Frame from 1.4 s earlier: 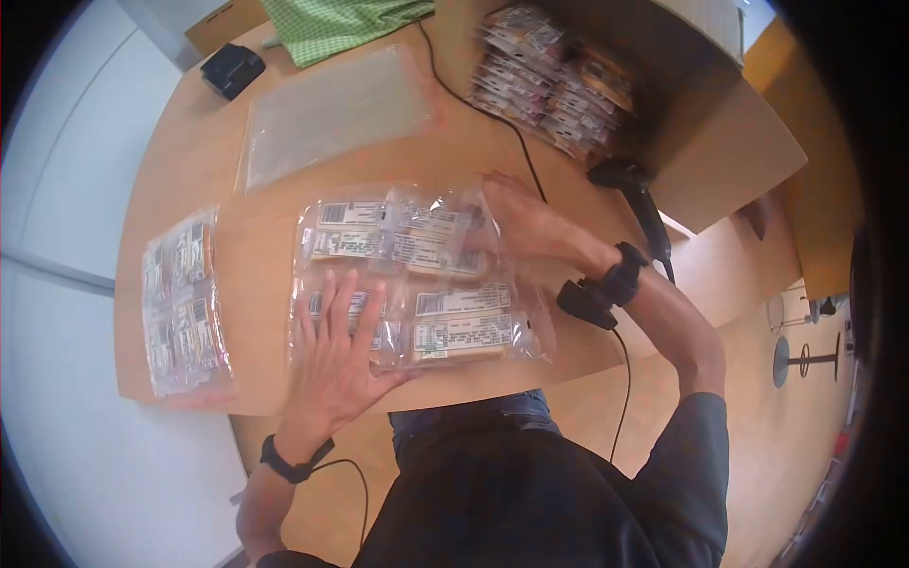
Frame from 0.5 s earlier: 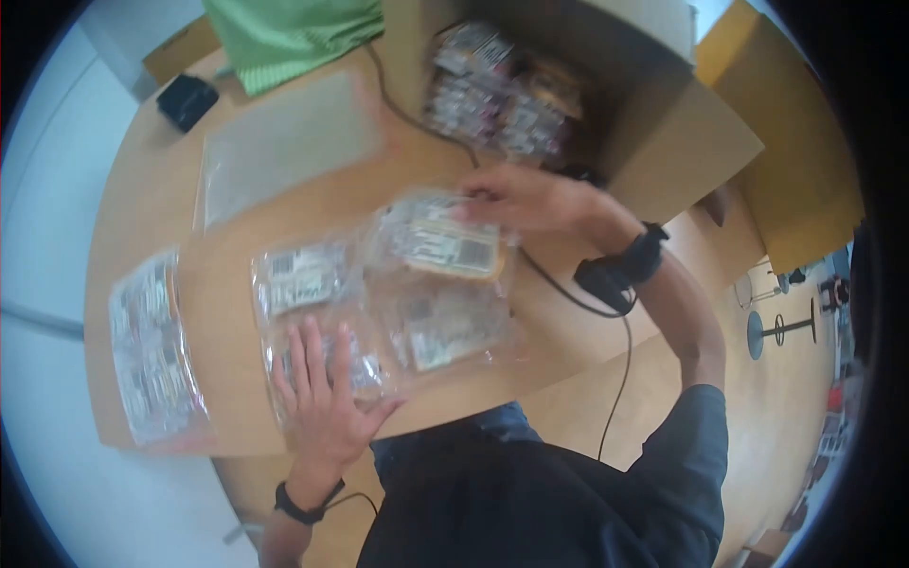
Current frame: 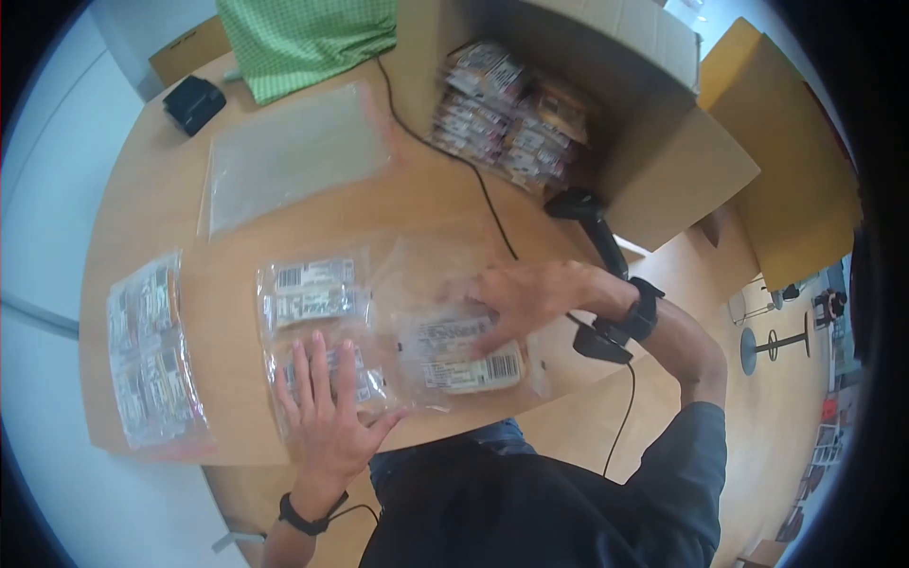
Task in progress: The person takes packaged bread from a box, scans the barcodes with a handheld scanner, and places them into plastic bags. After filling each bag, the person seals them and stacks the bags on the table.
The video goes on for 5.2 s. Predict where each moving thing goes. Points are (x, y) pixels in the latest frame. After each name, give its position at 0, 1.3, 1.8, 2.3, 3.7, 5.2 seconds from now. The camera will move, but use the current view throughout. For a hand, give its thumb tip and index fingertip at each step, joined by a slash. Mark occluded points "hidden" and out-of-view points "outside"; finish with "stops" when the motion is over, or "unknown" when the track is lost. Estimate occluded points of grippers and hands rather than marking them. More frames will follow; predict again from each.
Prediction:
clear plastic bag: (401, 327) (380, 305) (383, 305) (393, 290) (301, 157) (301, 157)
clear plastic bag: (153, 355) (153, 355) (153, 355) (153, 355) (156, 359) (368, 344)
packaged bread: (313, 293) (292, 289) (345, 362) (383, 345) hidden hidden
packaged bread: (332, 381) (332, 381) (353, 375) (389, 359) hidden hidden
packaged bread: (169, 381) (169, 381) (169, 381) (169, 381) (173, 383) (432, 374)
packaged bread: (134, 395) (134, 395) (134, 395) (134, 395) (133, 398) (439, 389)
packaged bread: (159, 298) (159, 298) (159, 298) (159, 298) (160, 302) (292, 301)
packaged bread: (124, 315) (124, 315) (124, 315) (124, 315) (116, 323) (312, 379)
left hand: (406, 411)/(346, 343) (369, 413)/(293, 349) (366, 408)/(286, 349) (271, 284)/(285, 286) (170, 413)/(158, 415) (374, 425)/(326, 335)
right hand: (470, 340)/(449, 307) (358, 261)/(353, 254) (388, 343)/(362, 293) (423, 335)/(405, 294) (471, 368)/(442, 352) (453, 378)/(435, 343)

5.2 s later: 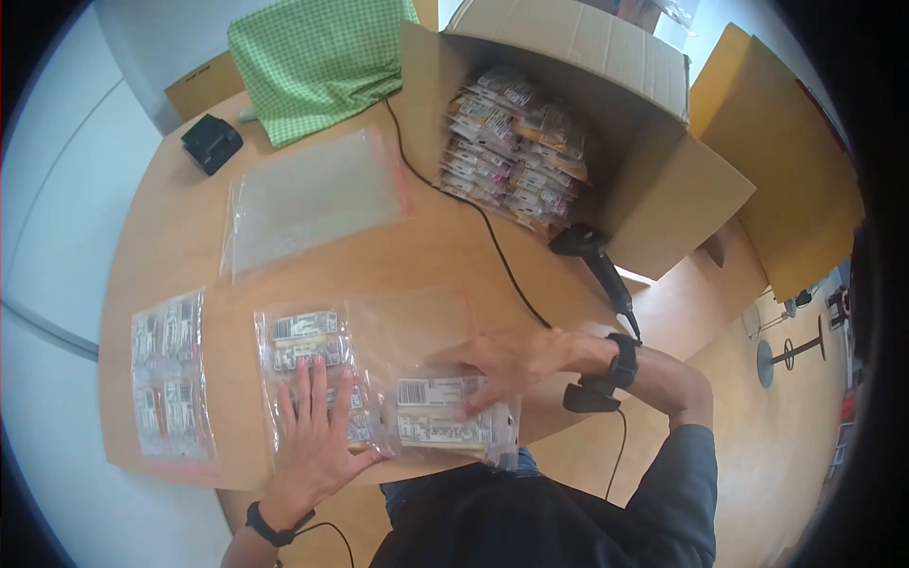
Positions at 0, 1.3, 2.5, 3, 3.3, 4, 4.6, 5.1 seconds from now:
clear plastic bag: (384, 381) (379, 373) (406, 356) (422, 369) (393, 263) (317, 203) (310, 201) (310, 201)
packaged bread: (308, 342) (308, 342) (386, 406) (413, 404) (479, 359) (556, 130) hidden hidden
packaged bread: (324, 415) (324, 415) (353, 424) (393, 418) (463, 370) hidden hidden hidden
left hand: (389, 457)/(343, 373) (367, 467)/(306, 383) (396, 452)/(328, 379) (327, 404)/(308, 365) (280, 226)/(286, 235) (216, 208)/(198, 204) (218, 272)/(202, 253) (181, 429)/(178, 432)
right hand: (461, 412)/(446, 380) (491, 359)/(476, 339) (424, 392)/(407, 349) (431, 399)/(421, 374) (517, 354)/(506, 336) (602, 178)/(582, 168) (512, 368)/(499, 359) (488, 387)/(475, 384)

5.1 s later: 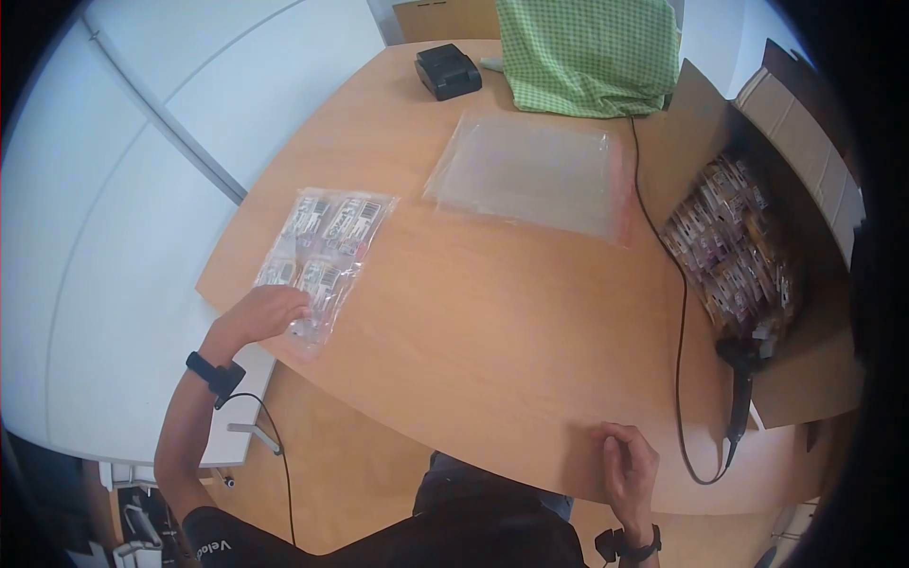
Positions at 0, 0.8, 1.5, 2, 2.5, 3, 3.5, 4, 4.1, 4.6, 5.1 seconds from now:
clear plastic bag: (324, 266) (522, 376) (524, 374) hidden hidden hidden (527, 355) (509, 357) (504, 356) (544, 355) (551, 361)
packaged bread: (321, 285) (556, 347) (573, 387) (572, 406) (657, 362) hidden hidden hidden hidden hidden hidden
packaged bread: (277, 278) (552, 430) (552, 430) (567, 423) (639, 366) hidden hidden hidden hidden hidden hidden
packaged bread: (355, 222) (462, 312) stops
packaged bread: (307, 217) (443, 393) stops
left hand: (306, 311)/(299, 311) (511, 468)/(513, 377) (515, 456)/(518, 371) unknown
right hand: (613, 438)/(605, 429) (592, 366)/(592, 321) (575, 380)/(569, 375) (578, 425)/(580, 360) (685, 364)/(663, 351) (737, 310)/(728, 293) (617, 420)/(615, 395) (558, 415)/(550, 368) (557, 420)/(551, 366) (551, 412)/(559, 350) (584, 415)/(572, 372)

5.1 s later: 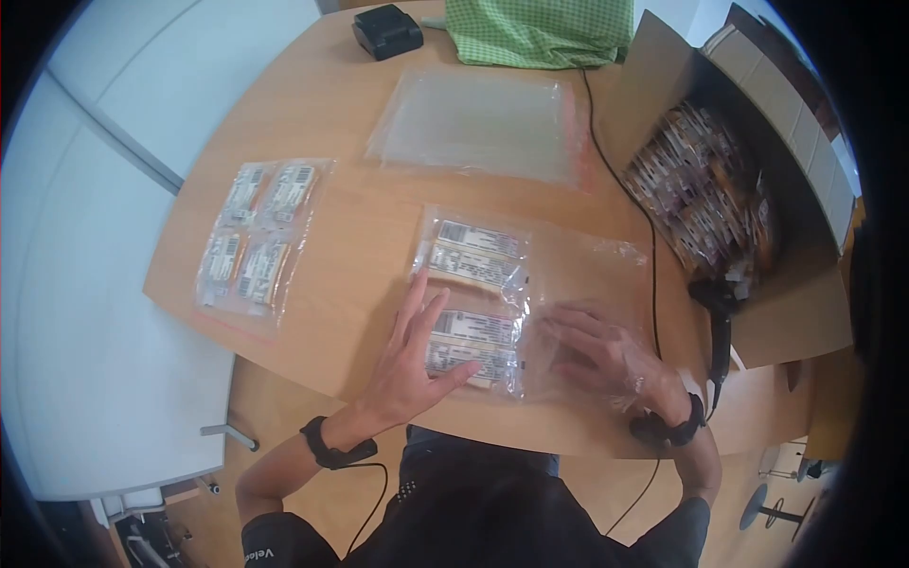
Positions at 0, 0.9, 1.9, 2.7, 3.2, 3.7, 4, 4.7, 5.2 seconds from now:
clear plastic bag: (528, 312) (525, 307) (524, 300) (526, 299) (522, 303) (529, 301) (519, 313) (521, 288) (521, 288)
packaged bread: (474, 257) (482, 252) (494, 263) (491, 259) (494, 262) (515, 263) (612, 291) (691, 321) (607, 310)
right hand: (565, 368)/(549, 324) (535, 309)/(520, 296) (543, 301)/(540, 255) (530, 268)/(530, 254) (529, 278)/(535, 270) (557, 294)/(553, 266) (633, 320)/(627, 294) (685, 367)/(679, 358) (713, 364)/(733, 352)

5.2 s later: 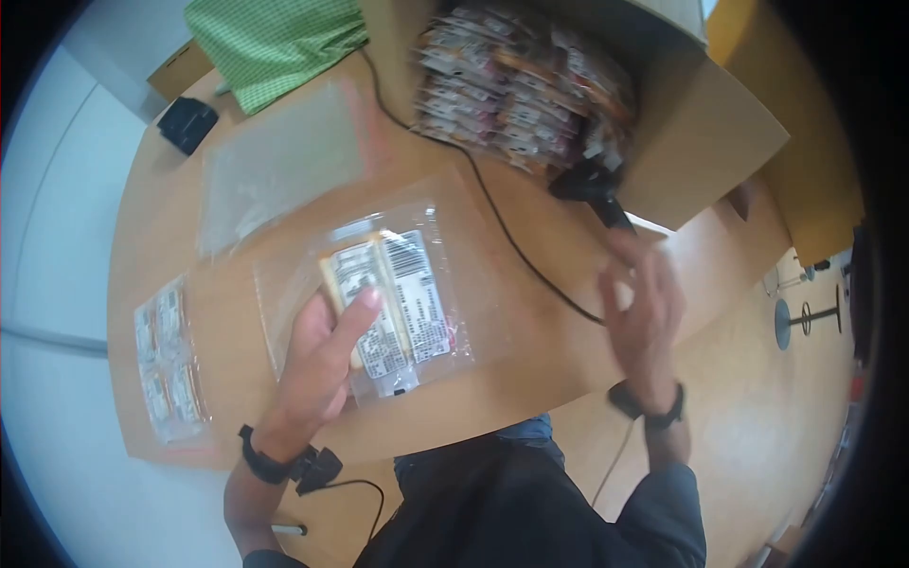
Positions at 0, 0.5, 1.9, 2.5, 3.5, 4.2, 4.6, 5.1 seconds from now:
clear plastic bag: (372, 291) (372, 291) (372, 291) (372, 291) (380, 298) (382, 298) (367, 291) (376, 318)
packaged bread: (388, 302) (379, 300) (430, 342) (466, 320) (571, 341) (485, 377) (498, 376) (533, 369)
packaged bread: (317, 376) (317, 376) (317, 376) (317, 376) (317, 376) (317, 376) (312, 364) (295, 373)
black handheld barcode scanner: (599, 196) (575, 218) (579, 243) stops
left hand: (366, 289)/(378, 270) (394, 315)/(376, 268) (421, 368)/(419, 326) (439, 418)/(419, 385) (420, 366)/(411, 355) (406, 357)/(402, 342) (399, 337)/(394, 328) (385, 413)/(377, 400)
right hand: (601, 265)/(618, 239) (576, 239)/(586, 189) (508, 376)/(508, 297) (502, 367)/(492, 348) (610, 380)/(591, 354) (532, 404)/(520, 401) (541, 398)/(529, 397) (578, 393)/(563, 383)

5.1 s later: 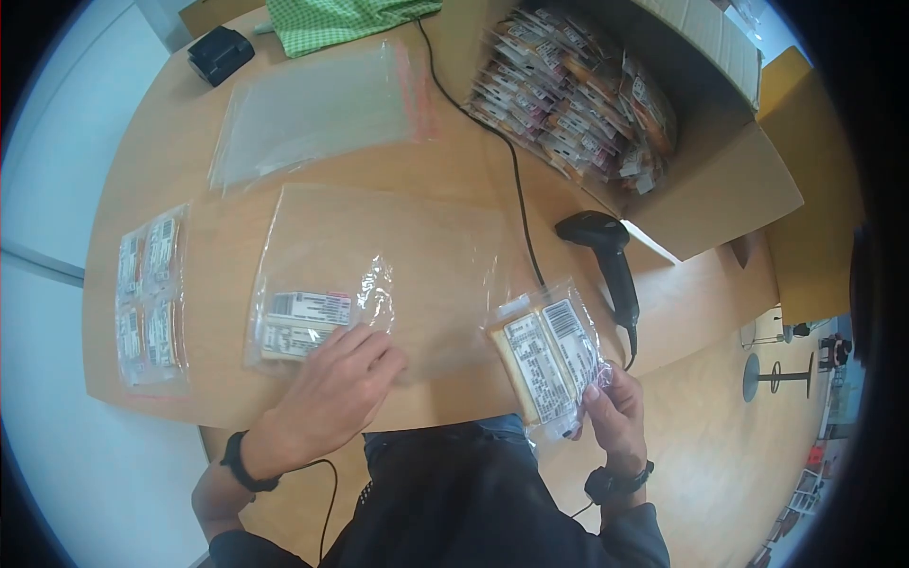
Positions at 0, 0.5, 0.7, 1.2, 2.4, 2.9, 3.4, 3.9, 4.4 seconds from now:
clear plastic bag: (391, 284) (394, 310) (397, 306) (377, 301) (374, 302) (374, 301) (364, 313) (384, 311) (408, 311)
packaged bread: (548, 359) (540, 354) (521, 365) (507, 375) (485, 318) (485, 388) (385, 326) (356, 261) (340, 268)
packaged bread: (307, 325) (298, 333) (299, 331) (294, 333) (288, 334) (285, 333) (283, 340) (304, 332) (335, 345)
left hand: (397, 382)/(393, 366) (444, 390)/(427, 377) (427, 370)/(423, 366) (396, 344)/(389, 340) (418, 373)/(420, 368) (386, 372)/(397, 354) (422, 439)/(433, 419) (463, 431)/(479, 408) (308, 311)/(280, 279)
right hand: (589, 387)/(574, 377) (580, 380)/(564, 371) (569, 386)/(551, 380) (561, 380)/(536, 376) (521, 351)/(504, 352) (544, 373)/(522, 383) (433, 341)/(421, 342) (394, 280)/(375, 286) (384, 286)/(372, 299)

